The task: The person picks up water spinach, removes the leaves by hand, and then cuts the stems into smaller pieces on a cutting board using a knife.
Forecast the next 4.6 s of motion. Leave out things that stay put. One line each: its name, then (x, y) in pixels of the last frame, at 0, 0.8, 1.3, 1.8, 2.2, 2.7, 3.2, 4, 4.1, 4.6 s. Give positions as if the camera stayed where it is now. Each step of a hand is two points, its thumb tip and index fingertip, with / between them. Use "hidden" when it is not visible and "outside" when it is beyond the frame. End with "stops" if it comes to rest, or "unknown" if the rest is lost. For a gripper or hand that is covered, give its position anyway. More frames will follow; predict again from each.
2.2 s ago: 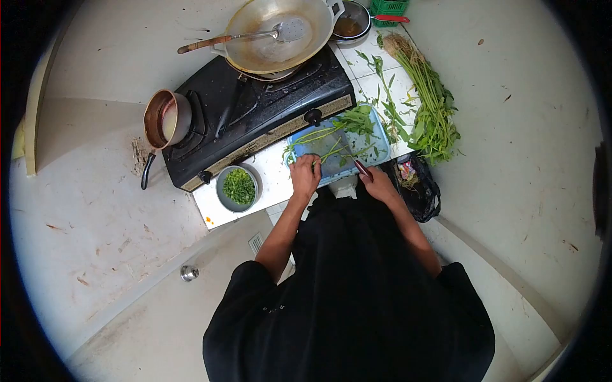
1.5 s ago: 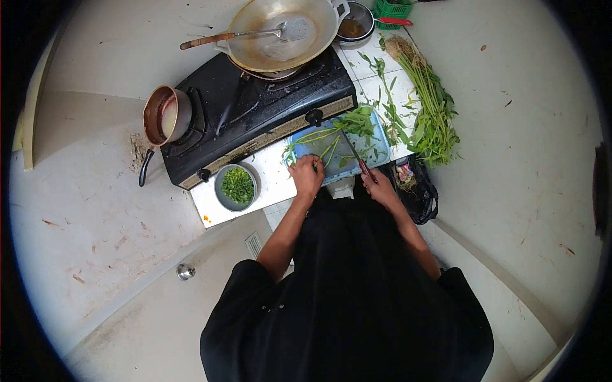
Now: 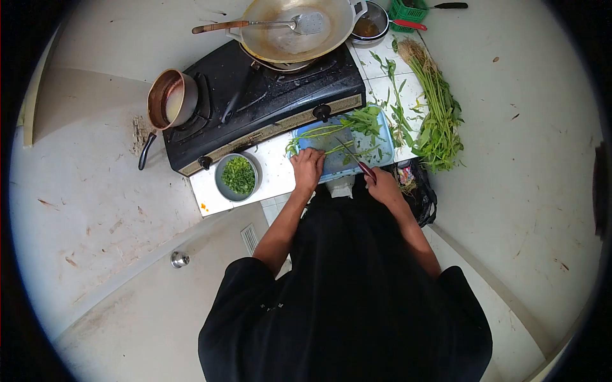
knife with dark red handle: (356, 159) (346, 167) (345, 166) (345, 168) (343, 168) (340, 170) (350, 166) (386, 161) (389, 160) (404, 157)
trimmed water spinach stems: (337, 148) (330, 148) (332, 147) (334, 145) (334, 145) (336, 145) (343, 146) (348, 143) (349, 142) (368, 149)
left hand: (323, 155)/(323, 151) (293, 145)/(295, 140) (318, 157)/(316, 150) (322, 156)/(322, 152) (322, 155)/(322, 152) (322, 155)/(321, 152) (323, 152)/(321, 148) (347, 147)/(344, 140) (348, 144)/(344, 137) (373, 148)/(369, 142)
right hand: (367, 174)/(372, 173) (357, 182)/(362, 180) (358, 180)/(361, 178) (354, 183)/(357, 180) (351, 183)/(355, 181) (347, 184)/(353, 184) (358, 187)/(361, 187) (389, 180)/(390, 181) (392, 179)/(393, 179) (409, 173)/(409, 172)

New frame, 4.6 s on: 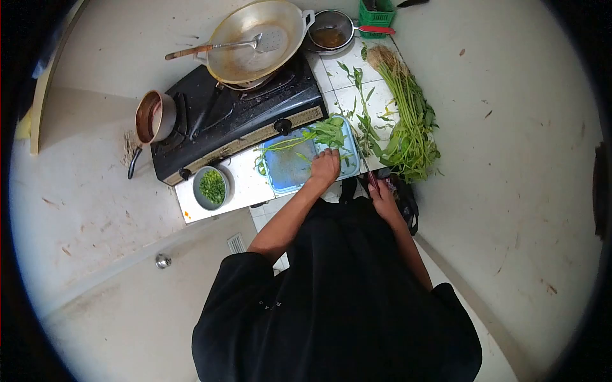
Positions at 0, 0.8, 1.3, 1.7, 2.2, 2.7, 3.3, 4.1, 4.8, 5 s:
knife with dark red handle: (366, 167) (351, 159) (341, 155) (340, 159) (330, 154) (326, 153) (326, 153) (328, 154) (316, 158) (316, 158)
leafy water spinach stalks: (291, 143) (293, 155) (292, 154) (296, 151) (292, 157) (277, 158) (270, 153) (289, 155) (287, 159) (285, 161)
left hand: (336, 159)/(333, 154) (279, 156)/(280, 152) (282, 158)/(281, 156) (289, 152)/(289, 149) (283, 163)/(284, 158) (265, 160)/(264, 155) (259, 152)/(258, 149) (290, 154)/(287, 149) (287, 160)/(280, 152) (282, 169)/(272, 158)
right hand: (371, 184)/(373, 182) (362, 176)/(363, 171) (351, 171)/(356, 169) (349, 173)/(354, 172) (338, 166)/(342, 163) (337, 165)/(341, 162) (337, 165)/(340, 163) (337, 166)/(341, 164) (331, 170)/(335, 165) (331, 170)/(335, 166)

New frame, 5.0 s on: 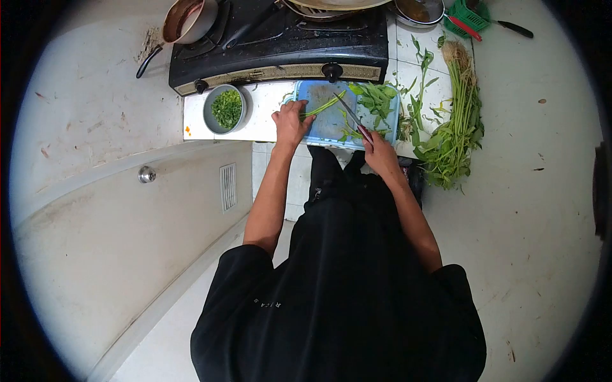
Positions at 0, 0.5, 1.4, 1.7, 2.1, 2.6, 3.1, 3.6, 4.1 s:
knife with dark red handle: (355, 119) (348, 125) (329, 125) (331, 127) (343, 136) (363, 144) (372, 144) (379, 139) (360, 130)
leafy water spinach stalks: (318, 109) (319, 110) (318, 110) (318, 106) (316, 103) (323, 97) (320, 93) (304, 96) (304, 96)
left hand: (313, 115)/(307, 100) (316, 112)/(315, 109) (314, 112)/(315, 110) (314, 112)/(315, 110) (316, 112)/(314, 108) (323, 89)/(322, 85) (340, 102)/(330, 92) (353, 117)/(350, 110) (354, 153)/(357, 141)
right hand: (366, 139)/(370, 136) (356, 143)/(362, 140) (334, 142)/(341, 141) (337, 146)/(344, 145) (347, 155)/(350, 150) (365, 165)/(367, 167) (373, 165)/(374, 169) (379, 159)/(377, 163) (355, 149)/(357, 140)

